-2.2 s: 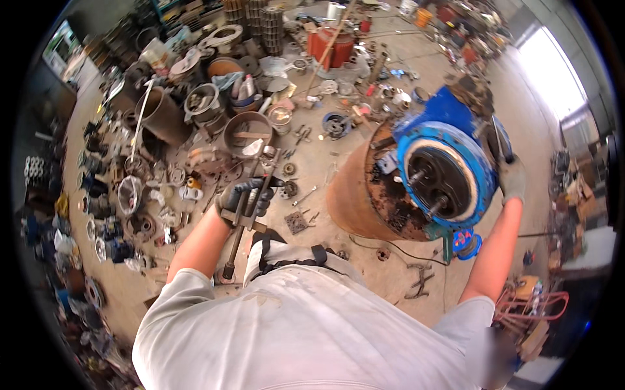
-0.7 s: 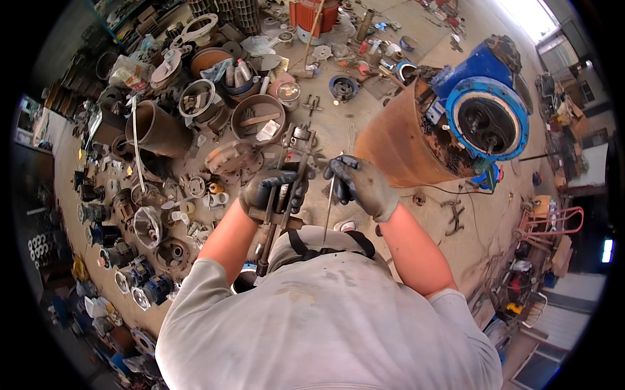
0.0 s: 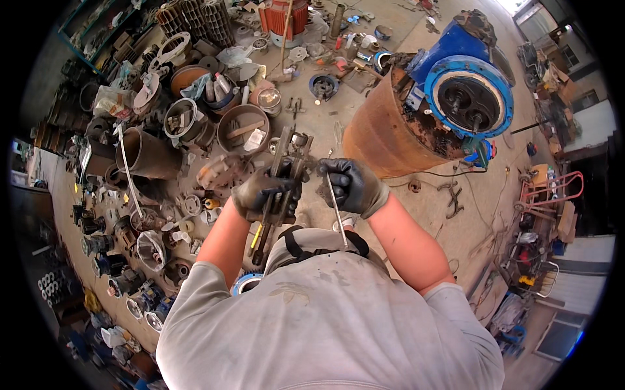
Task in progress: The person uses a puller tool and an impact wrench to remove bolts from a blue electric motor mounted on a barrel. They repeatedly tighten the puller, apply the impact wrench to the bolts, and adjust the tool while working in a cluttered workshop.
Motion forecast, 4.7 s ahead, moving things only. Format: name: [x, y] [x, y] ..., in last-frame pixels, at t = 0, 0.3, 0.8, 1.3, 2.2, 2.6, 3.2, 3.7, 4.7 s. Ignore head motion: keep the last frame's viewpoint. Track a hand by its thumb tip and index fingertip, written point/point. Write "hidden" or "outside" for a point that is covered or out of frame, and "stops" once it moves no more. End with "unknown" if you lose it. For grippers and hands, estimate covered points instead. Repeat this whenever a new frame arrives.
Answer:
dark steel puller tool: [280, 195] [276, 188] [270, 186] [274, 187] [278, 200] [280, 202] [290, 199] [298, 197] [289, 187]
slim T-handle wrench: [335, 205] [303, 191] [320, 188] [336, 186] [331, 195] [333, 203] [338, 208] [351, 198] [337, 205]
left hand: [292, 179]/[302, 176] [286, 167]/[296, 172] [280, 156]/[297, 162] [278, 161]/[299, 161] [284, 172]/[300, 172] [287, 179]/[307, 171] [302, 172]/[315, 178] [312, 173]/[323, 172] [298, 170]/[312, 165]
right hand: [327, 159]/[323, 171] [313, 152]/[309, 166] [314, 146]/[315, 139] [314, 140]/[309, 149] [308, 153]/[307, 156] [313, 150]/[314, 162] [326, 152]/[320, 170] [332, 147]/[332, 160] [322, 152]/[320, 161]

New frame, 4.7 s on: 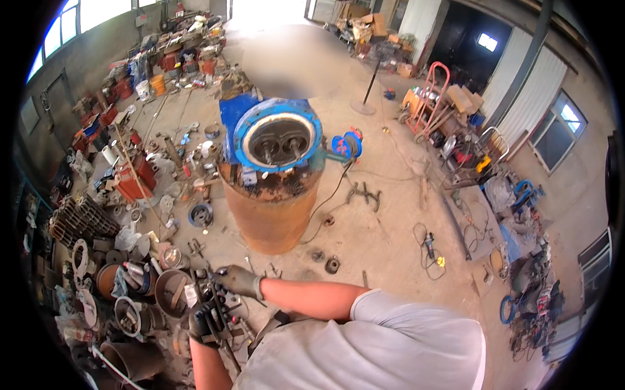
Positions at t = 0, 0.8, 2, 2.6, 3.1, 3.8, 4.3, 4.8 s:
dark steel puller tool: [214, 314] [226, 313] [414, 197] [430, 147] [415, 117] [381, 119] [388, 109] [423, 106]
slim T-handle wrench: [256, 299] [270, 306] hidden [446, 158] hidden hidden hidden hidden
large pedestal fan: [377, 64] [377, 64] [377, 64] [377, 64] [377, 64] [377, 64] [377, 64] [396, 45]
left hand: [209, 299]/[215, 289] [228, 301]/[233, 286] [424, 191]/[423, 194] [436, 144]/[437, 149] [420, 114]/[419, 118] [378, 116]/[379, 117] [386, 108]/[388, 109] [416, 107]/[417, 107]
right hand: [211, 277]/[220, 281] [230, 275]/[234, 283] [432, 187]/[425, 194] [442, 145]/[440, 146] [451, 146]/[450, 148] [429, 120]/[431, 123] [423, 115]/[424, 118] [382, 67]/[380, 66]

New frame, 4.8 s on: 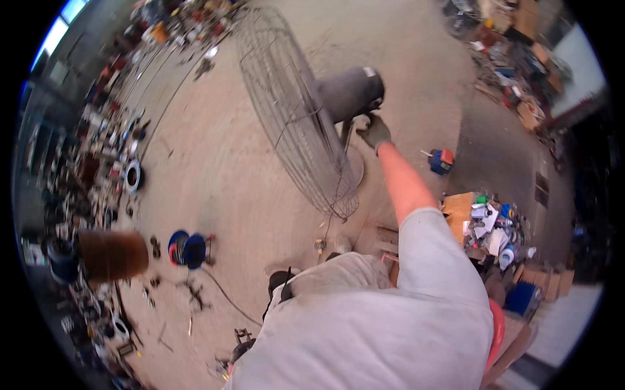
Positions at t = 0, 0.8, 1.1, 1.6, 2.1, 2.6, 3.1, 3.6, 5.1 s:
dark steel puller tool: [240, 346] [282, 359] [284, 366] [293, 369] [292, 365] [188, 364] [152, 370] [135, 372] [82, 322]
slim T-handle wrench: hidden hidden hidden hidden hidden [208, 268] hidden hidden [83, 314]
large pedestal fan: [317, 109] [366, 123] [376, 116] [349, 113] [54, 301] stops
left hand: [246, 329]/[250, 329] [282, 359]/[286, 358] [281, 359]/[286, 359] [284, 364]/[288, 361] [285, 358]/[290, 357] [176, 358]/[176, 347] [146, 366]/[147, 357] [130, 370]/[130, 361] [79, 321]/[81, 314]
right hand: [357, 128]/[365, 116] [375, 136]/[377, 124] [376, 125]/[378, 117] [355, 129]/[358, 122] [376, 237]/[384, 230] [189, 272]/[196, 266] [144, 356]/[147, 352] [129, 363]/[132, 360] [81, 312]/[82, 312]

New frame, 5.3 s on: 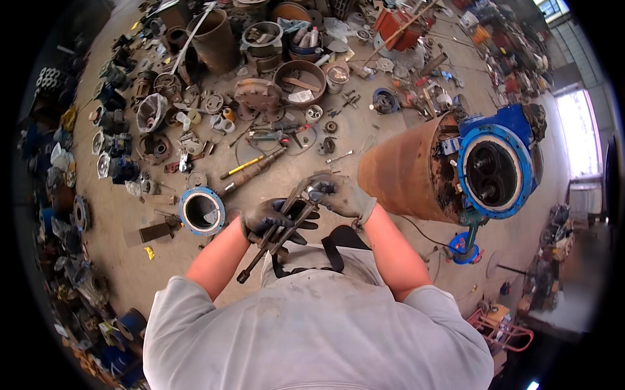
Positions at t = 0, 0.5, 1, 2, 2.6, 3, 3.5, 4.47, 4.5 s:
dark steel puller tool: [280, 224] [275, 190] [290, 181] [207, 260] [218, 233] [262, 189] [441, 206] [462, 208] [462, 207]
slim T-handle wrench: hidden hidden hidden [378, 176] [410, 234] [398, 280] hidden hidden hidden
left hand: [293, 225]/[314, 209] [288, 187]/[307, 174] [303, 177]/[321, 165] [217, 261]/[215, 262] [229, 217]/[231, 221] [280, 155]/[289, 157] [459, 190]/[463, 196] [475, 204]/[482, 210] [475, 204]/[483, 210]
right hand: [313, 197]/[310, 190] [316, 164]/[314, 161] [331, 148]/[334, 142] [320, 234]/[321, 227] [446, 213]/[440, 211] [415, 259]/[414, 265] [442, 240]/[434, 239] [458, 224]/[442, 226] [459, 223]/[443, 225]

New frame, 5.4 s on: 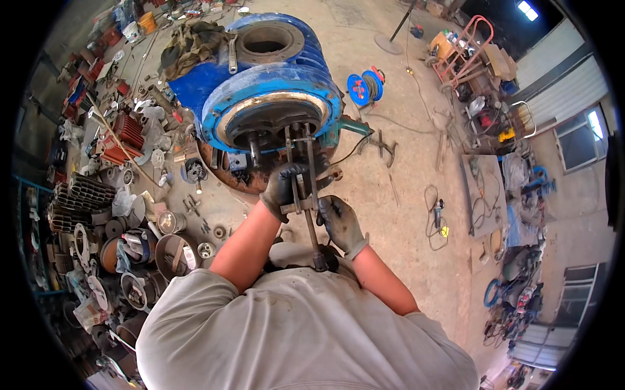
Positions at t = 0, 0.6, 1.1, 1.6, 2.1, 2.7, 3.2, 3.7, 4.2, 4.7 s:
dark steel puller tool: [303, 187] [302, 181] [304, 183] [306, 181] [306, 179] [304, 175] [305, 177] [302, 178] [289, 181] [292, 180]
slim T-handle wrench: hidden [328, 235] [332, 236] [354, 196] hidden hidden [361, 152] [336, 137] [328, 132] [325, 131]
left hand: [302, 165]/[320, 151] [293, 149]/[316, 145] [281, 140]/[317, 145] [284, 143]/[315, 145] [284, 142]/[316, 144] [284, 143]/[314, 144] [284, 142]/[313, 149] [279, 142]/[308, 152] [275, 144]/[299, 152] [278, 147]/[301, 151]
right hand: [323, 200]/[320, 210] [322, 191]/[319, 202] [325, 193]/[323, 206] [337, 153]/[337, 152] [316, 132]/[314, 132] [314, 133]/[311, 132] [392, 122]/[380, 127] [394, 114]/[381, 116] [359, 111]/[350, 115] [358, 121]/[351, 117]

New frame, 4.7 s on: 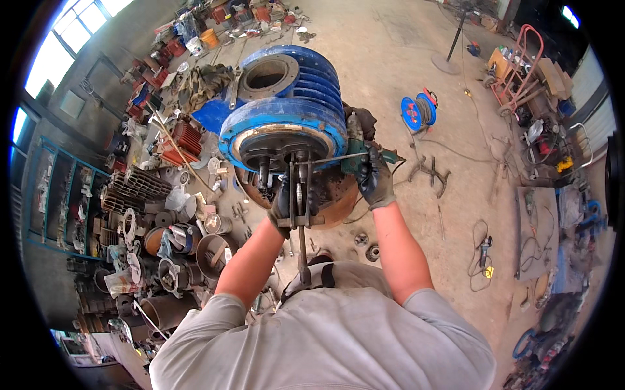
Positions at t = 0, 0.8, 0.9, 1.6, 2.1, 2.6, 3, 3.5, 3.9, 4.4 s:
right hand: [374, 150]/[367, 145] [384, 152]/[374, 146] [385, 152]/[374, 147] [385, 161]/[374, 155] [390, 153]/[370, 146] [380, 151]/[371, 150] [392, 152]/[377, 148] [390, 150]/[375, 149] [383, 158]/[376, 161] [386, 149]/[374, 156]

